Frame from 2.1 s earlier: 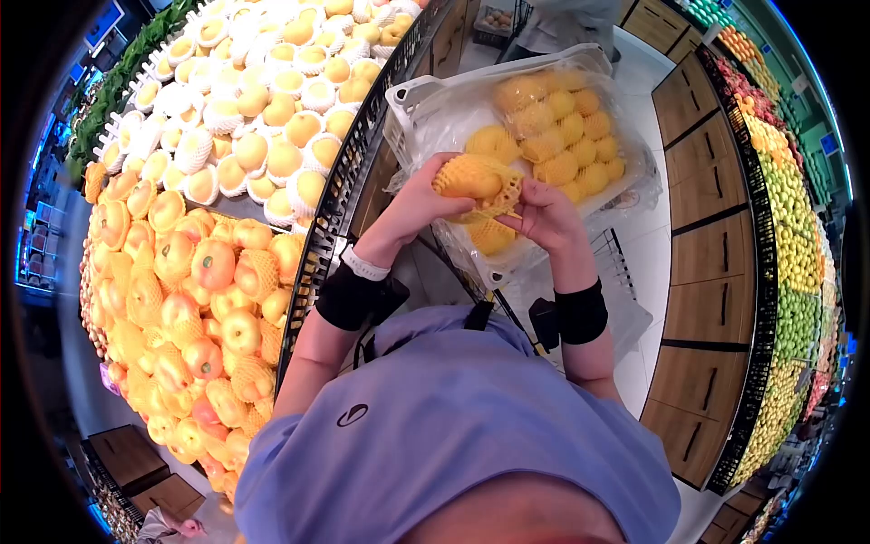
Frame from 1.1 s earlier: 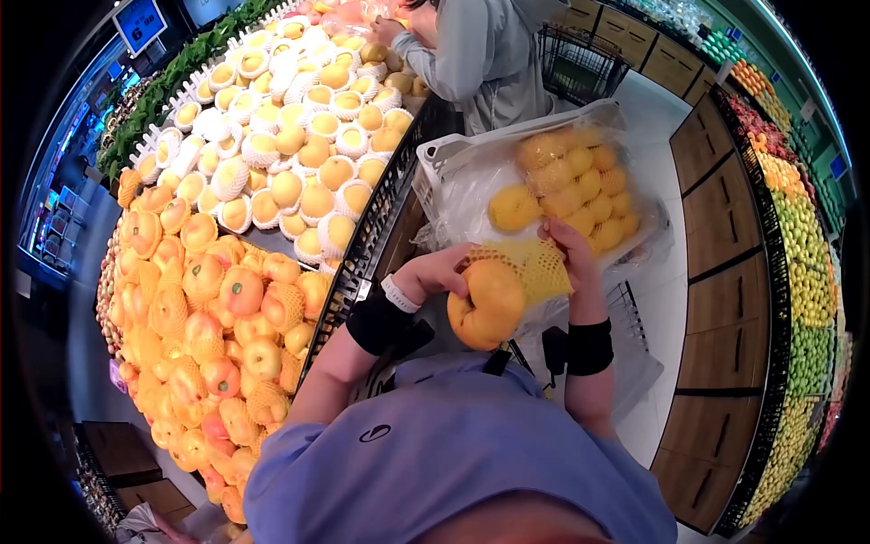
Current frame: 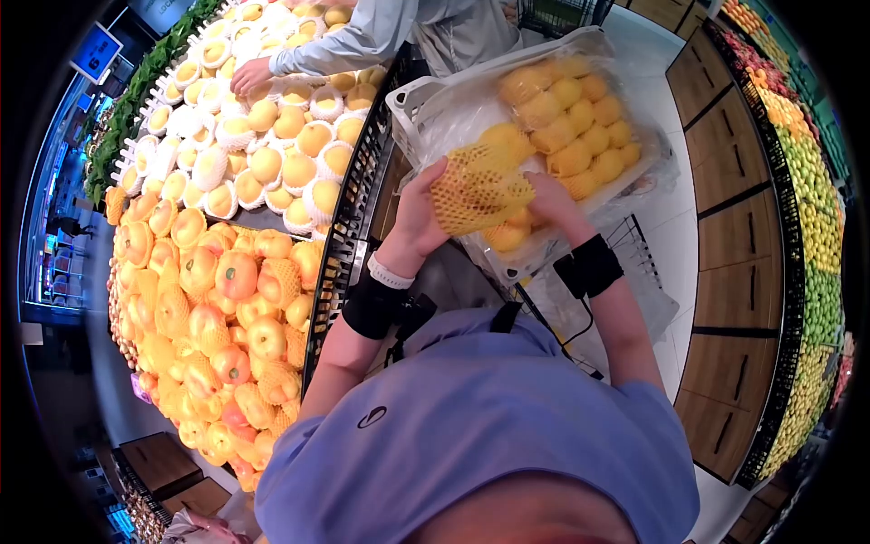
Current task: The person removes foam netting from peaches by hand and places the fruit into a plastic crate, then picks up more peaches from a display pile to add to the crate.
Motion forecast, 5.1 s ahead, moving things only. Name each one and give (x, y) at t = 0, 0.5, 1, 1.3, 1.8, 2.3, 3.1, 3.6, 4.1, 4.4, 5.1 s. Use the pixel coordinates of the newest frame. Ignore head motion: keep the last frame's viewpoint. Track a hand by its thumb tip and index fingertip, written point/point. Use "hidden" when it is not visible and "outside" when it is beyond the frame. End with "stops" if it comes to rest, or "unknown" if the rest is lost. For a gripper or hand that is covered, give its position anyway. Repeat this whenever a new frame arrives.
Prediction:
yellow peach: (526, 212) (509, 196) (509, 196) (509, 196) (509, 196) (509, 196) (509, 196) (509, 196) (509, 196) (500, 195) (529, 190)
yellow foam net sleeve: (480, 188) (507, 169) (500, 182) (506, 256) (500, 246) (497, 217) (498, 181) (485, 227) (462, 208) (444, 200) (488, 186)
left hand: (438, 159)/(475, 157) (469, 164)/(516, 170) (495, 184)/(504, 181) (512, 247)/(522, 241) (488, 246)/(523, 221) (486, 184)/(500, 185) (461, 152)/(470, 154) (427, 184)/(456, 188) (445, 216)/(442, 200) (430, 210)/(420, 194) (481, 208)/(480, 186)
right hand: (516, 192)/(520, 182) (506, 208)/(516, 192) (530, 203)/(529, 179) (532, 272)/(486, 217) (529, 239)/(531, 205) (540, 209)/(517, 195) (540, 203)/(506, 181) (528, 263)/(513, 228) (515, 185)/(521, 159) (495, 212)/(505, 189) (570, 163)/(538, 146)

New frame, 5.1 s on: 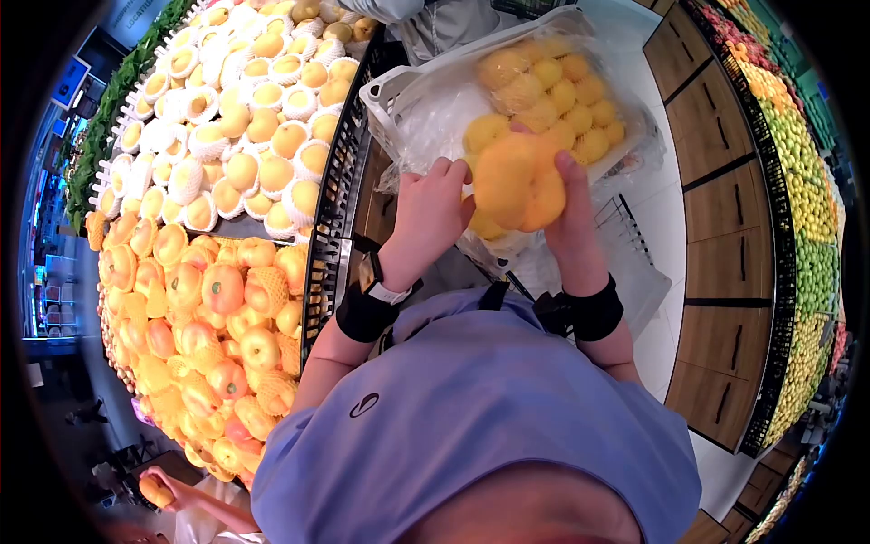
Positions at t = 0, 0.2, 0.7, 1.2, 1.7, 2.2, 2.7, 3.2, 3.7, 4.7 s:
yellow peach: (519, 182) (505, 191) (507, 184) (487, 193) (480, 205) (475, 184) (461, 168) (439, 178) (364, 274) (270, 459)
yellow foam net sleeve: (473, 177) (473, 182) (472, 195) (468, 161) (476, 170) (479, 152) (478, 139) (460, 145) (373, 238) (270, 451)
left hand: (467, 200)/(464, 178) (477, 201)/(478, 169) (463, 174)/(459, 147) (489, 206)/(473, 149) (484, 223)/(466, 160) (479, 199)/(461, 148) (473, 187)/(443, 127) (454, 202)/(415, 141) (395, 288)/(330, 238) (258, 478)/(254, 445)
right hand: (559, 150)/(524, 133) (536, 158)/(504, 154) (540, 160)/(516, 157) (530, 176)/(505, 155) (508, 174)/(509, 169) (502, 192)/(502, 154) (493, 186)/(506, 136) (457, 221)/(456, 182) (396, 295)/(377, 226) (294, 450)/(256, 412)

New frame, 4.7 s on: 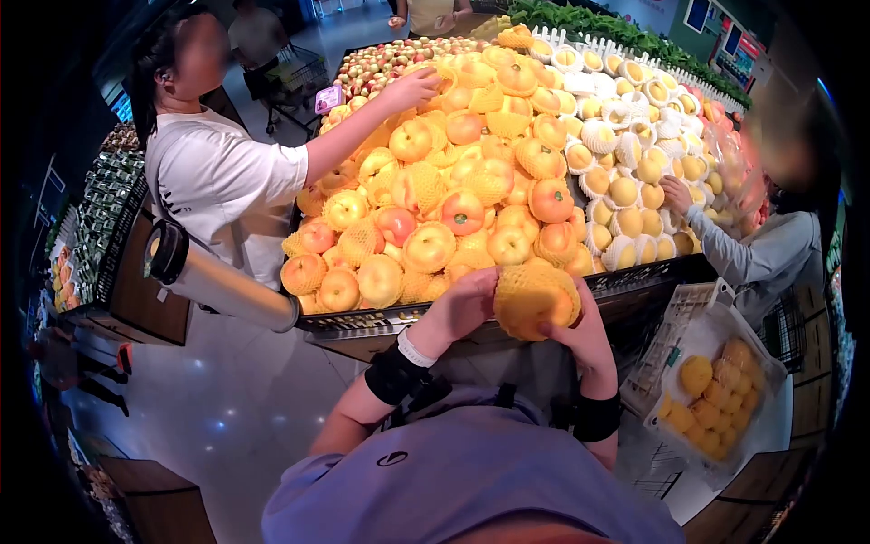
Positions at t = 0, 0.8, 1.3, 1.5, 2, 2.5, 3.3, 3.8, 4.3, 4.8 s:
yellow peach: (536, 301) (519, 197) (540, 41) (521, 31) (530, 26) hidden hidden hidden hidden hidden
yellow foam net sleeve: (527, 296) (517, 204) (538, 43) (520, 33) (530, 29) hidden hidden hidden hidden hidden
yellow peach: (696, 374) (696, 374) (696, 374) (696, 374) (696, 374) (696, 374) (696, 369) (707, 366) (711, 392) (724, 390)
yellow foam net sleeve: (696, 374) (696, 374) (696, 374) (696, 374) (696, 374) (696, 374) (694, 368) (701, 365) (704, 394) (717, 387)
left hand: (497, 285)/(520, 275) (510, 191)/(507, 176) (517, 45)/(508, 56) (511, 53)/(504, 62) (522, 60)/(520, 68) (717, 225)/(720, 236) (696, 348)/(690, 356) (725, 370)/(720, 358) (726, 394)/(727, 383) (729, 378)/(734, 374)
right hand: (543, 325)/(555, 276) (515, 242)/(538, 165) (536, 60)/(549, 27) (519, 46)/(533, 24) (549, 12)/(557, 15) (762, 347)/(768, 331) (690, 367)/(713, 370) (721, 375)/(729, 369) (732, 405)/(729, 400) (741, 398)/(744, 393)

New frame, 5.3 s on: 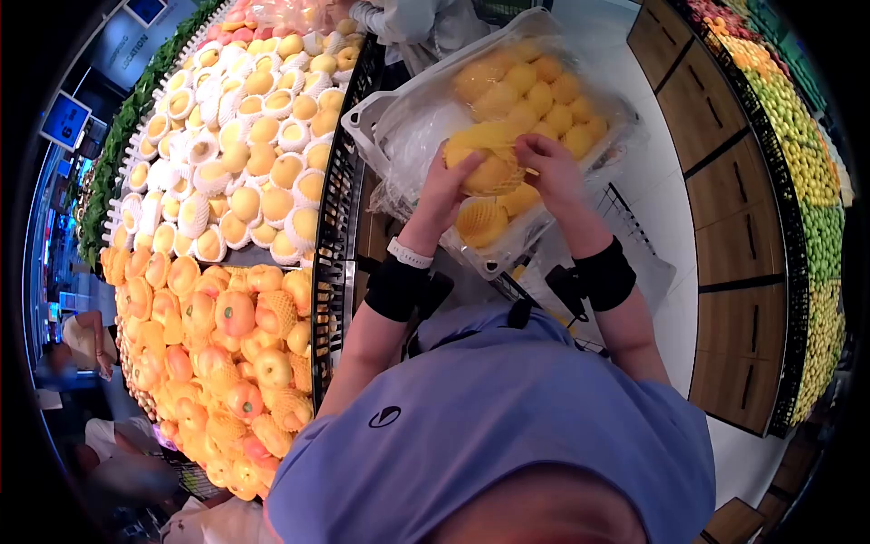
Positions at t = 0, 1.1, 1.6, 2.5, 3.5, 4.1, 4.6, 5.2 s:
yellow peach: (485, 162) (492, 174) (475, 173) (485, 180) stops
yellow foam net sleeve: (485, 152) (426, 199) (417, 208) (549, 248) (554, 238) (547, 253) (540, 227) (520, 225)
left hand: (478, 157)/(477, 138) (405, 178)/(413, 173) (407, 205)/(407, 190) (528, 238)/(540, 216) (522, 255)/(529, 229) (546, 232)/(536, 222) (523, 214)/(502, 213) (496, 205)/(500, 198)
right hand: (517, 149)/(513, 142) (494, 179)/(488, 154) (461, 167)/(460, 142) (572, 250)/(562, 241) (584, 218)/(592, 201) (577, 268)/(556, 223) (584, 237)/(551, 225) (560, 211)/(529, 201)

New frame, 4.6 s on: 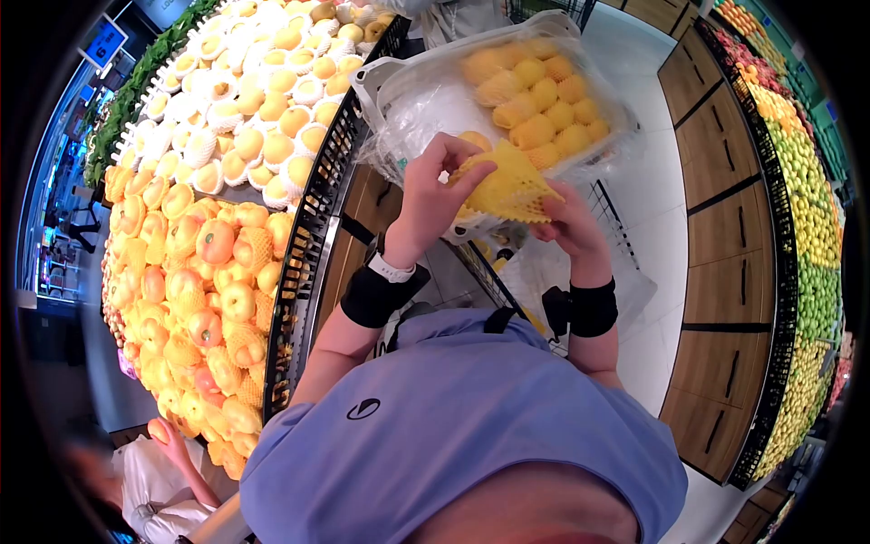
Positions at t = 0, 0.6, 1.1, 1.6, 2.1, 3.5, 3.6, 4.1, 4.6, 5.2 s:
yellow peach: (472, 147) (472, 147) (472, 147) (472, 147) (472, 147) (456, 220) (454, 225) (439, 265) (411, 340) (403, 340)
yellow foam net sleeve: (506, 186) (486, 182) (490, 215) (462, 184) (433, 184) (374, 279) (400, 282) (411, 297) (405, 329) (358, 328)
left hand: (485, 163)/(465, 159) (462, 151)/(468, 148) (425, 168)/(457, 180) (442, 195)/(442, 179) (409, 188)/(405, 174) (361, 284)/(348, 267) (386, 289)/(371, 267) (404, 303)/(395, 279) (390, 326)/(387, 312) (367, 354)/(349, 317)
right hand: (549, 202)/(519, 188) (525, 171)/(499, 160) (539, 209)/(512, 199) (508, 214)/(494, 206) (474, 174)/(464, 143) (453, 241)/(450, 205) (460, 247)/(450, 216) (451, 288)/(443, 259) (419, 374)/(436, 285) (405, 349)/(410, 310)

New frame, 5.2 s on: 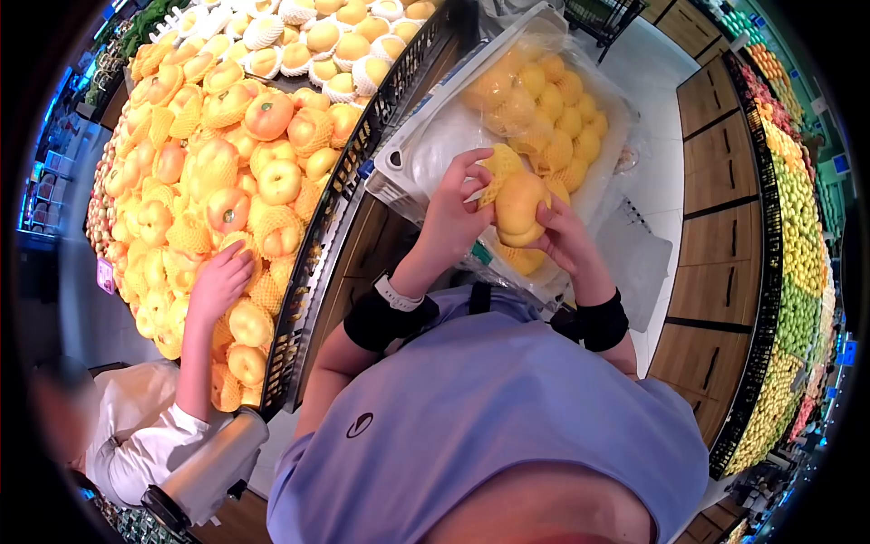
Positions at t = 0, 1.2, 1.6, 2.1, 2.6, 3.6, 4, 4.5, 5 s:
yellow peach: (522, 205) (540, 202) (509, 205) (486, 216) (465, 187) (496, 190) (496, 210) (460, 179) (470, 188)
yellow foam net sleeve: (500, 173) (520, 177) (511, 166) (490, 175) (476, 145) (493, 153) (504, 166) (447, 147) (466, 150)
left hand: (499, 204)/(494, 159) (520, 213)/(527, 190) (502, 221)/(495, 174) (486, 236)/(469, 168) (469, 194)/(439, 143) (486, 189)/(479, 153) (496, 221)/(482, 169) (446, 184)/(429, 144) (475, 195)/(432, 142)
right hand: (541, 202)/(521, 185) (547, 194)/(546, 168) (542, 175)/(536, 163) (524, 167)/(526, 159) (476, 233)/(502, 152) (543, 176)/(526, 161) (551, 151)/(535, 158) (501, 184)/(499, 162) (523, 174)/(530, 164)

